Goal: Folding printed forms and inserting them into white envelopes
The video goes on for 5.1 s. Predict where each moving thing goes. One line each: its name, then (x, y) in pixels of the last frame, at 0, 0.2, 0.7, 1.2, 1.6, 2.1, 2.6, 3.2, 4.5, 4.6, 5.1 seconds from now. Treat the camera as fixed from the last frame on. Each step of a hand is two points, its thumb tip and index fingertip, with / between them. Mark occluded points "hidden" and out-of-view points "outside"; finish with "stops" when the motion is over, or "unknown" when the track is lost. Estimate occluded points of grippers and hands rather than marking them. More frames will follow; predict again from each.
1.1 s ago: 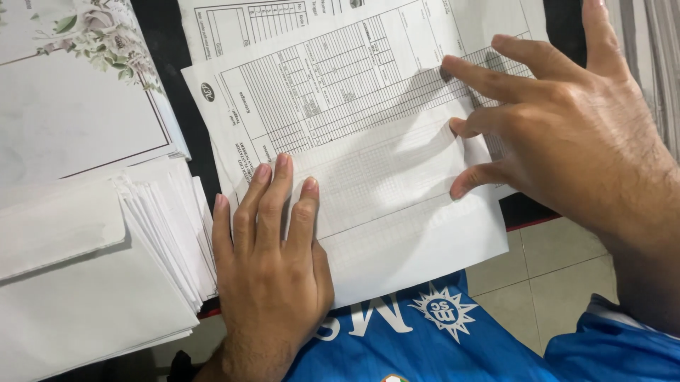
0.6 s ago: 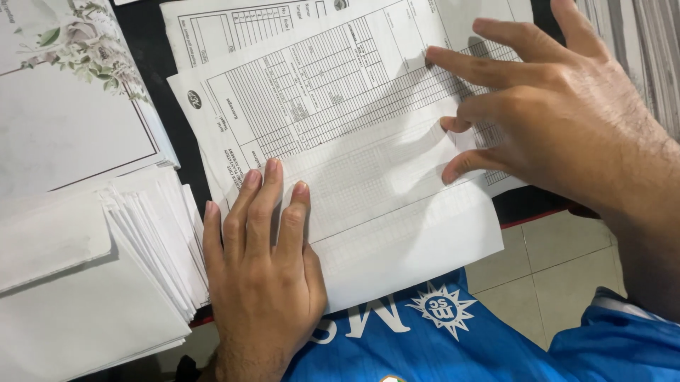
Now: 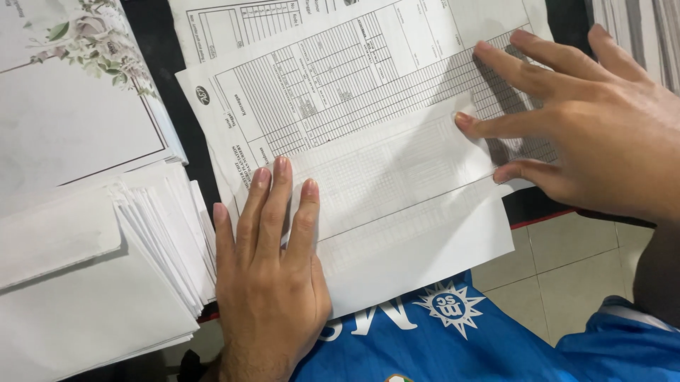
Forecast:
printed paper form with a blank back: (391, 207) (386, 213) (385, 207) (389, 208) (376, 213) (373, 219) (367, 221) (374, 215) (430, 165) (439, 142) (415, 180)
left hand: (298, 237)/(313, 183) (295, 243)/(313, 184) (296, 239)/(311, 184) (291, 245)/(313, 184) (309, 246)/(310, 183) (358, 298)/(307, 233) (336, 298)/(290, 246) (388, 297)/(357, 220) (347, 263)/(296, 217) (329, 244)/(306, 215) (328, 238)/(310, 221)
right hand: (497, 184)/(463, 123) (408, 204)/(384, 107) (352, 214)/(319, 153) (442, 184)/(441, 109) (396, 199)/(384, 121) (395, 203)/(384, 122) (428, 187)/(432, 104) (428, 187)/(433, 102) (519, 152)/(534, 104) (525, 150)/(548, 91) (522, 143)/(641, 69)

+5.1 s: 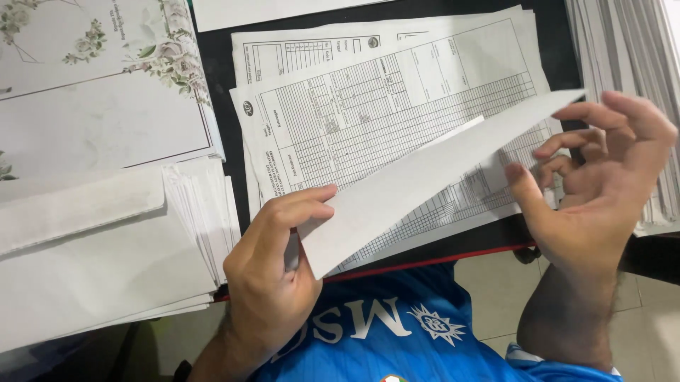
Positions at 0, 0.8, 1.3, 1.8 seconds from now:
printed paper form with a blank back: (414, 186) (404, 186) (397, 180) (397, 179)
left hand: (338, 230)/(325, 211) (360, 227)/(365, 195) (353, 220)/(359, 191) (361, 218)/(366, 199)
right hand: (512, 167)/(603, 109) (479, 167)/(481, 166) (485, 182)/(479, 177) (481, 168)/(484, 157)

